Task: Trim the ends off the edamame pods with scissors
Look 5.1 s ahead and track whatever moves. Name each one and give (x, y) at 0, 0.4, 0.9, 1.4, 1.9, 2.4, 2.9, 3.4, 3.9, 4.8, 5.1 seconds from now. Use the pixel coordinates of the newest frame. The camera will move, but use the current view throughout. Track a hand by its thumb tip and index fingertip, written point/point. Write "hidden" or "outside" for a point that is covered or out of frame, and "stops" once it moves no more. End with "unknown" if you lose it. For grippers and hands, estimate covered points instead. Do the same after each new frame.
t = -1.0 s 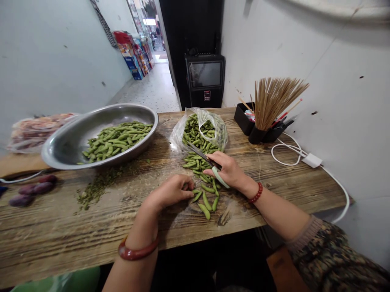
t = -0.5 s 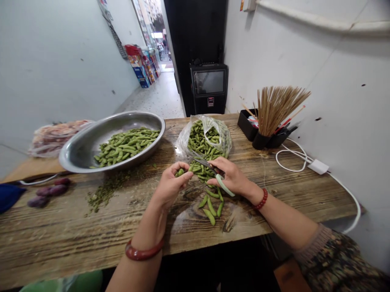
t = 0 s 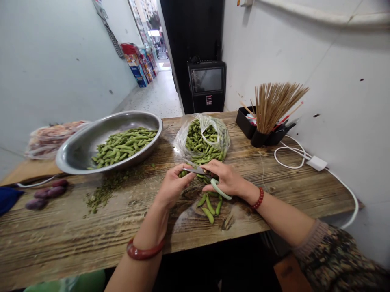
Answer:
scissors with pale green handles: (207, 175) (207, 174) (209, 170) (207, 173) (207, 172) (208, 172) (209, 166) (212, 165) (211, 165) (209, 167) (206, 170)
green edamame pod: (211, 193) (211, 193) (211, 193) (211, 193) (211, 193) (211, 193) (211, 193) (211, 193) (213, 193) (184, 167) (182, 172)
left hand: (197, 174)/(194, 173) (196, 174)/(193, 173) (190, 168)/(187, 166) (194, 172)/(191, 168) (194, 171)/(190, 170) (194, 172)/(192, 169) (192, 169)/(191, 168) (194, 169)/(190, 172) (212, 194)/(216, 192) (193, 167)/(196, 165) (195, 170)/(193, 169)
right hand: (204, 192)/(199, 168) (205, 187)/(200, 170) (205, 186)/(202, 164) (205, 190)/(200, 168) (206, 185)/(202, 169) (205, 188)/(201, 168) (206, 180)/(204, 165) (208, 177)/(207, 162) (207, 175)/(206, 161) (208, 179)/(204, 161) (207, 184)/(202, 165)

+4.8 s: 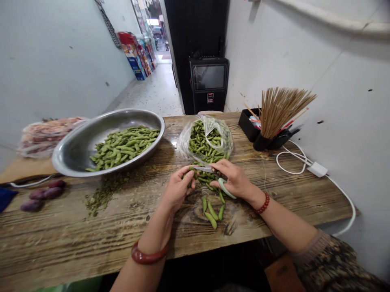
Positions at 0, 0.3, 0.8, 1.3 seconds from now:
left hand: (198, 172)/(200, 169) (199, 175)/(197, 173) (202, 177)/(200, 173) (202, 177)/(200, 177)
right hand: (212, 184)/(208, 166) (211, 188)/(206, 169) (209, 191)/(204, 171) (209, 191)/(205, 176)

